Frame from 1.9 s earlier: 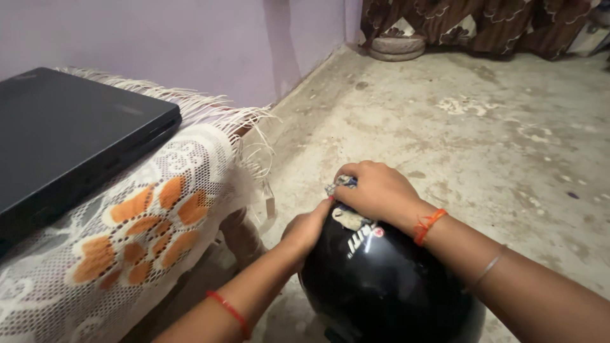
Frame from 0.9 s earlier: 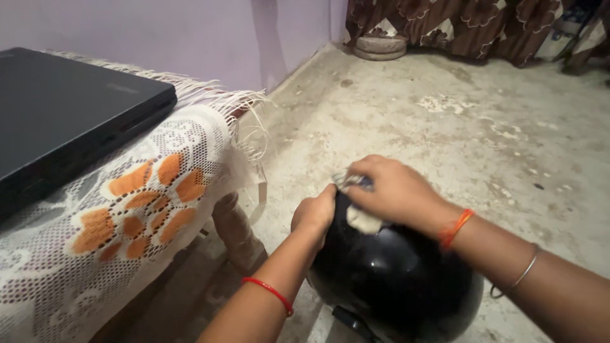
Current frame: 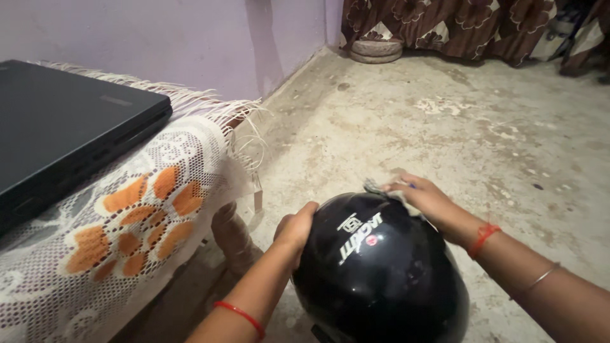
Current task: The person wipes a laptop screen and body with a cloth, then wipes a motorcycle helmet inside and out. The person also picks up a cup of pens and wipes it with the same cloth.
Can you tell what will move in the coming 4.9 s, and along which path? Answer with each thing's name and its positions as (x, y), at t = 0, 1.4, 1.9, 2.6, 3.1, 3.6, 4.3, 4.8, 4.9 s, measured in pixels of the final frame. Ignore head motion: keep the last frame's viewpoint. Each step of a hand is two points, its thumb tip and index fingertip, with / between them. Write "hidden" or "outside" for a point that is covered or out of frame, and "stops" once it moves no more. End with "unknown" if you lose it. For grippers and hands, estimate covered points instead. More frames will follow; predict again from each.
black motorcycle helmet: (379, 274) (368, 260) (385, 266) (394, 239) (400, 236) (388, 243) (383, 238) (378, 255) (379, 256)
checkered cleaning cloth: (393, 193) (405, 189) (346, 208) (326, 259) (328, 271) (350, 246) (430, 204) (406, 212) (426, 204)
left hand: (314, 203)/(318, 225) (277, 217)/(286, 235) (321, 197)/(332, 223) (317, 190)/(342, 206) (323, 191)/(348, 206) (313, 193)/(339, 207) (305, 197)/(330, 210) (301, 212)/(329, 222) (298, 214)/(324, 223)
right hand: (392, 188)/(381, 191) (410, 193)/(400, 180) (348, 214)/(341, 192) (343, 301)/(327, 282) (357, 316)/(335, 296) (372, 290)/(359, 275) (428, 206)/(428, 184) (406, 215)/(405, 188) (428, 205)/(427, 185)

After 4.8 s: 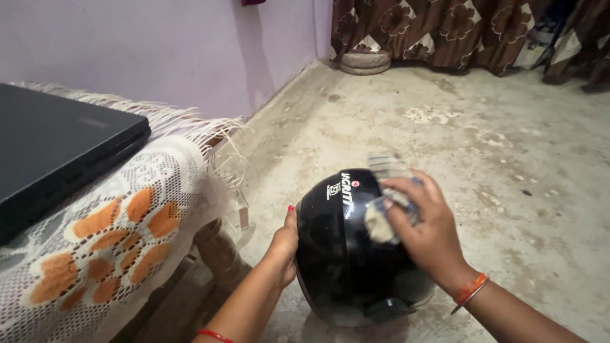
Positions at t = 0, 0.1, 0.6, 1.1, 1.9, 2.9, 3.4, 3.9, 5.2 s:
black motorcycle helmet: (367, 248) (368, 249) (354, 258) (351, 266) (357, 262) (383, 297) (386, 291) (393, 285) (391, 281)
checkered cleaning cloth: (388, 205) (407, 197) (415, 221) (421, 238) (385, 268) (379, 324) (395, 268) (400, 283) (404, 265)
left hand: (292, 210)/(320, 218) (289, 212)/(315, 220) (269, 215)/(294, 224) (376, 262)/(358, 246) outside/(352, 296) (345, 257)/(371, 220) (357, 242)/(380, 215) (365, 238)/(383, 212) (364, 239)/(377, 210)
right hand: (388, 208)/(386, 183) (409, 197)/(408, 179) (405, 228)/(386, 229) (407, 230)/(387, 234) (387, 278)/(376, 263) (391, 323)/(368, 317) (401, 288)/(386, 270) (417, 294)/(409, 286) (419, 279)/(408, 265)

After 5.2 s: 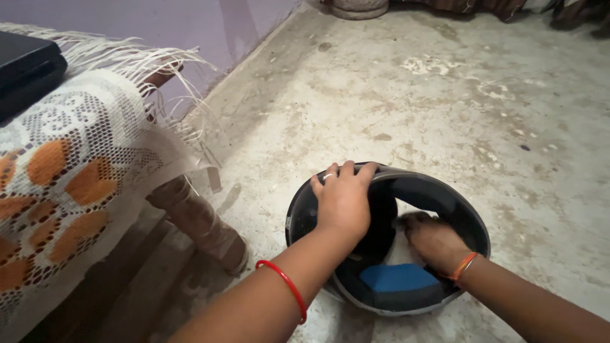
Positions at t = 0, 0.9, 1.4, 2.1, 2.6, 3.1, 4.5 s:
black motorcycle helmet: (387, 238) (374, 238) (374, 243) (372, 233) (372, 221) (373, 217) (361, 227)
checkered cleaning cloth: (404, 226) (357, 232) (331, 237) (324, 251) (327, 252) (337, 255) (423, 183)
left hand: (358, 195)/(373, 165) (317, 201)/(348, 166) (319, 212)/(338, 172) (341, 183)/(331, 165) (340, 166)/(329, 153) (337, 162)/(329, 152) (337, 174)/(326, 159)
right hand: (419, 239)/(408, 226) (363, 238)/(352, 228) (329, 214)/(323, 213) (317, 254)/(313, 237) (344, 267)/(320, 256) (359, 263)/(335, 262) (431, 205)/(426, 185)

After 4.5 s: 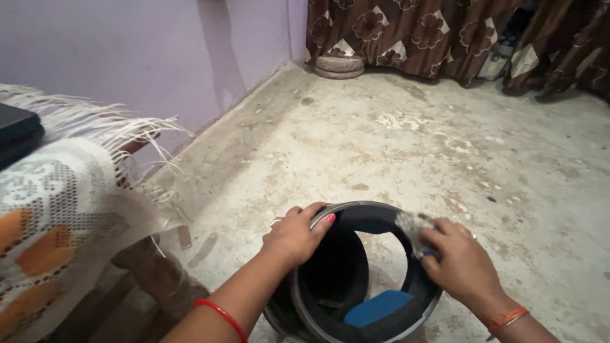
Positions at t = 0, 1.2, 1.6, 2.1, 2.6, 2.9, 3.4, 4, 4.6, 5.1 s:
black motorcycle helmet: (353, 276) (352, 281) (350, 278) (350, 272) (349, 267) (350, 266) (344, 273) (345, 262) (369, 191) outside
checkered cleaning cloth: (416, 233) (401, 269) (385, 291) (352, 312) (346, 324) (363, 250) (366, 202) (427, 276) (456, 203) outside
left hand: (331, 219)/(321, 202) (311, 241)/(321, 206) (307, 242)/(321, 205) (301, 239)/(313, 205) (296, 233)/(307, 201) (299, 236)/(304, 205) (300, 238)/(314, 204) (287, 234)/(295, 196) (286, 160)/(300, 115) outside
right hand: (423, 257)/(419, 235) (408, 297)/(409, 295) (396, 303)/(383, 290) (381, 321)/(349, 313) outside (389, 282)/(361, 276) (390, 225)/(373, 217) (409, 250)/(402, 238) (449, 164)/(456, 130) outside

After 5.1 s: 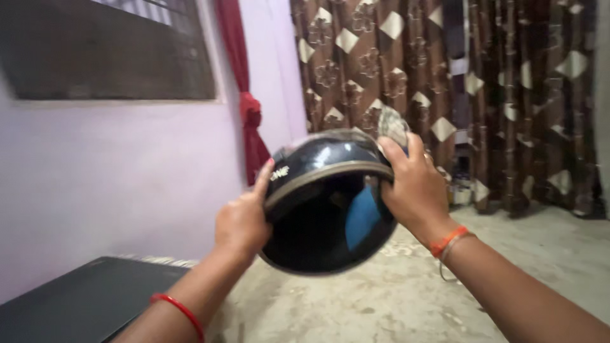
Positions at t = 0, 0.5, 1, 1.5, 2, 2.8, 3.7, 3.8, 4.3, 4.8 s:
black motorcycle helmet: (329, 202) (189, 140) (13, 178) (33, 209) (28, 212) (33, 224) (49, 235) (50, 232) (58, 224) (58, 224)
checkered cleaning cloth: (394, 130) (169, 36) outside outside outside (24, 221) (16, 279) (15, 277) outside hidden
left hand: (259, 219)/(269, 157) (85, 194)/(39, 146) outside outside outside outside (10, 334)/outside (10, 336)/outside outside outside
right hand: (382, 174)/(381, 140) (194, 109)/(159, 59) (7, 143)/outside (35, 171)/outside (8, 179)/outside (33, 244)/(8, 243) (64, 284)/(37, 290) (57, 284)/(33, 288) outside unknown

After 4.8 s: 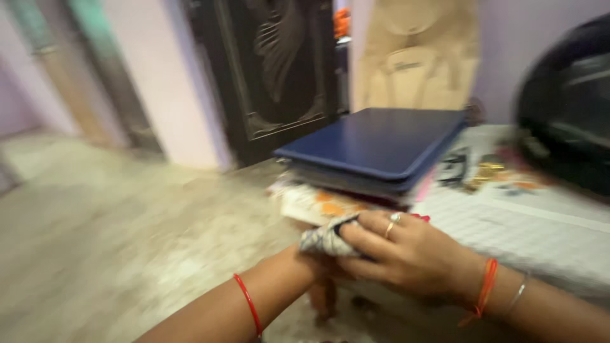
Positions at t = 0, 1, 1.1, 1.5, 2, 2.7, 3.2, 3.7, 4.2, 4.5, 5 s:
checkered cleaning cloth: (330, 238) (263, 291) (261, 297) (263, 304) (270, 286) (319, 149) outside outside outside outside outside
dark woven pen cup: hidden (236, 339) (235, 339) (236, 335) (231, 316) (246, 184) (524, 133) (540, 140) (547, 139) (518, 109) (462, 104)
bunch of colored pens: hidden (239, 329) (236, 331) (238, 328) (235, 308) (248, 126) outside (601, 123) (609, 190) (599, 189) (547, 167)
left hand: (379, 262)/(394, 251) outside/(219, 304) outside/(212, 307) (253, 340)/(215, 307) (244, 329)/(217, 277) (271, 165)/(207, 51) (589, 140)/outside (565, 177)/(533, 50) (505, 164)/outside (524, 132)/(602, 101) (462, 126)/(530, 88)
right hand: (370, 276)/(344, 257) (276, 311)/(266, 300) (274, 316)/(261, 304) (276, 324)/(264, 309) (272, 315)/(267, 287) (300, 151)/(293, 122) (607, 88)/(572, 106) (596, 139)/(572, 150) outside outside outside/(587, 158)

